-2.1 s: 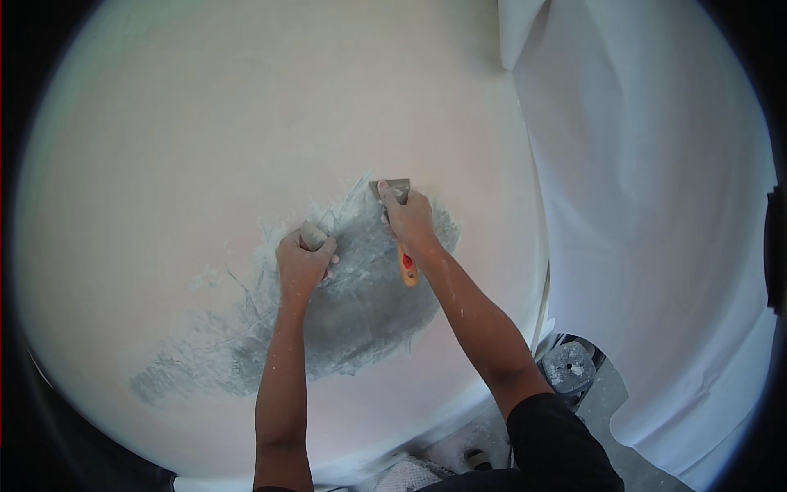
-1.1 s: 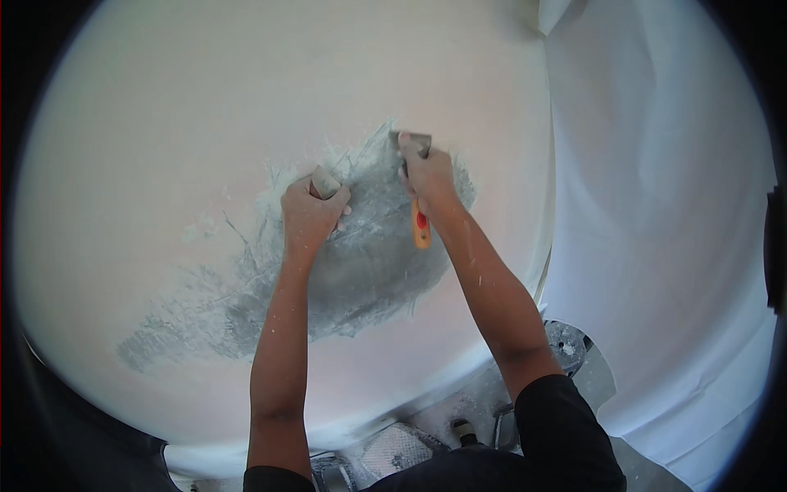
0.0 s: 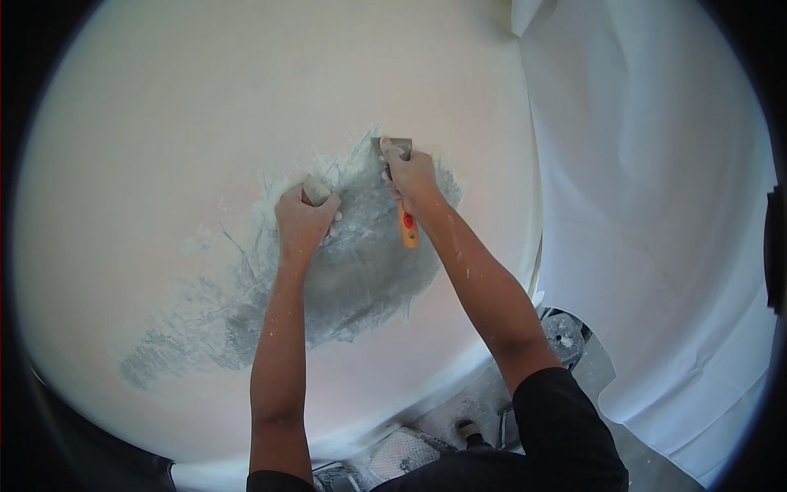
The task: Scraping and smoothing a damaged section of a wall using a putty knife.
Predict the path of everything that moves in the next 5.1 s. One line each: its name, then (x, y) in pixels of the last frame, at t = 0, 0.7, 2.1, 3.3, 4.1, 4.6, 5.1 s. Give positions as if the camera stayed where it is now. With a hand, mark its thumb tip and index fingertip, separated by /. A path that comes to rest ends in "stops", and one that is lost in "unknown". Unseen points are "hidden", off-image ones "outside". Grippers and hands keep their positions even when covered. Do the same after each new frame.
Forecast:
putty knife with orange handle: (402, 194) (404, 179) (404, 181) (404, 177) (405, 163) (425, 162) (438, 429)
folded piece of sandpaper: (315, 191) (314, 188) (307, 218) (275, 259) (263, 246) (295, 271) (389, 433)
left hand: (332, 197)/(328, 204) (331, 195)/(329, 202) (330, 218)/(325, 230) (299, 256)/(295, 268) (284, 242)/(282, 252) (322, 263)/(322, 270) (408, 431)/(402, 430)
right hand: (382, 135)/(386, 161) (383, 127)/(387, 152) (380, 127)/(388, 151) (382, 125)/(389, 150) (378, 115)/(387, 141) (386, 114)/(399, 145) (420, 438)/(421, 432)

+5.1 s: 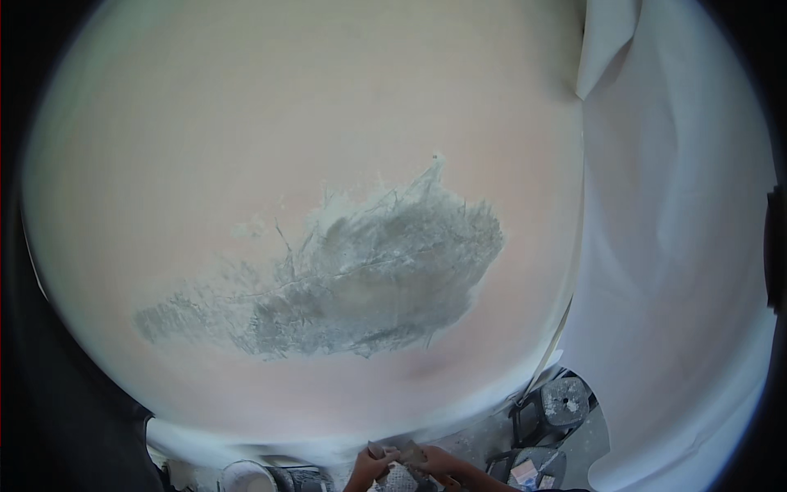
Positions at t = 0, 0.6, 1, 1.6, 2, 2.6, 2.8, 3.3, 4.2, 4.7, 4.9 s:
putty knife with orange handle: (424, 459) (391, 449) (475, 267) (437, 214) (467, 282) (513, 282) (518, 289) (509, 270) (513, 269) stops
folded piece of sandpaper: (376, 450) (343, 433) (309, 417) (323, 399) (399, 292) (483, 293) (502, 312) (498, 294) (503, 295) stops
left hand: (396, 453)/(390, 451) (363, 436)/(353, 436) (332, 414)/(320, 416) (346, 395)/(336, 397) (420, 290)/(414, 284) (500, 293)/(495, 290) (519, 315)/(514, 312) (512, 290)/(508, 296) (516, 290)/(514, 293) stops
right hand: (405, 462)/(407, 457) (386, 448)/(388, 453) (461, 268)/(452, 239) (447, 221)/(441, 186) (459, 267)/(461, 255) (507, 255)/(507, 254) (515, 263)/(513, 261) (501, 238)/(500, 248) stops

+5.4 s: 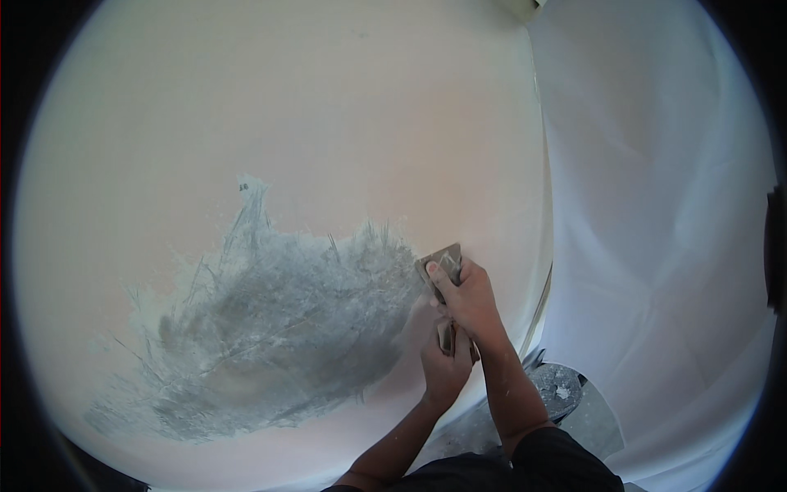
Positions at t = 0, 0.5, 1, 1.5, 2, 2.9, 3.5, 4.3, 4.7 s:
putty knife with orange handle: (456, 301) (455, 290) (403, 289) (404, 286) (395, 284) (392, 300) (389, 283) (381, 270) (381, 301)
folded piece of sandpaper: (445, 338) (443, 329) (392, 332) (394, 325) (384, 323) (375, 337) (372, 318) (359, 304) (365, 334)
left hand: (460, 320)/(460, 322) (460, 318)/(459, 320) (417, 316)/(416, 322) (414, 310)/(416, 314) (406, 311)/(408, 325) (397, 313)/(399, 322) (398, 311)/(401, 323) (384, 298)/(388, 315) (384, 313)/(390, 327)
right hand: (427, 256)/(434, 268) (428, 255)/(433, 268) (375, 246)/(385, 256) (367, 236)/(378, 250) (360, 237)/(372, 253) (356, 240)/(364, 261) (354, 231)/(364, 250) (344, 216)/(353, 238) (343, 238)/(351, 257)

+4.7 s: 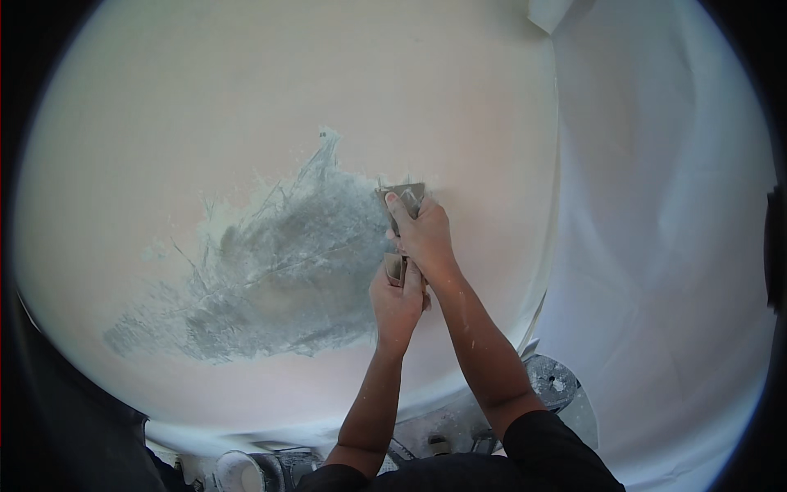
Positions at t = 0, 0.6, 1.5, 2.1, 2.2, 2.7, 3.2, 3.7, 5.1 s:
putty knife with orange handle: (412, 246) (408, 241) (400, 229) (408, 243) (408, 244) (405, 240) (395, 242) (396, 233) (389, 216)
folded piece of sandpaper: (395, 269) (388, 266) (386, 264) (384, 263) (386, 263) (385, 257) (371, 261) (369, 250) (362, 230)
right hand: (390, 193)/(393, 209) (383, 191)/(391, 211) (379, 178)/(385, 200) (386, 188)/(394, 210) (385, 188)/(392, 210) (384, 185)/(389, 205) (371, 185)/(381, 204) (372, 175)/(382, 193) (366, 153)/(374, 179)

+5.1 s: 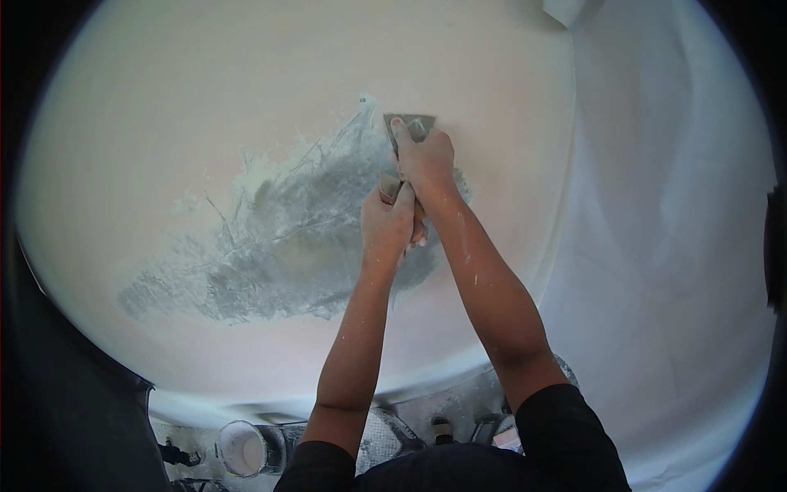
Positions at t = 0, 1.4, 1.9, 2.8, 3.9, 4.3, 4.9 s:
putty knife with orange handle: (414, 180) (415, 194) (414, 197) (414, 198) (419, 189) (419, 209) (407, 178)
folded piece of sandpaper: (390, 189) (394, 209) (392, 212) (392, 215) (401, 201) (403, 225) (387, 197)
left hand: (409, 180)/(413, 199) (415, 200)/(420, 214) (415, 198)/(418, 215) (415, 200)/(424, 221) (420, 196)/(430, 219) (419, 203)/(427, 224) (408, 191)/(417, 209)
right hand: (395, 121)/(401, 146) (393, 145)/(403, 163) (392, 146)/(401, 165) (390, 143)/(398, 161) (391, 138)/(399, 158) (388, 152)/(397, 173) (379, 129)/(394, 149)

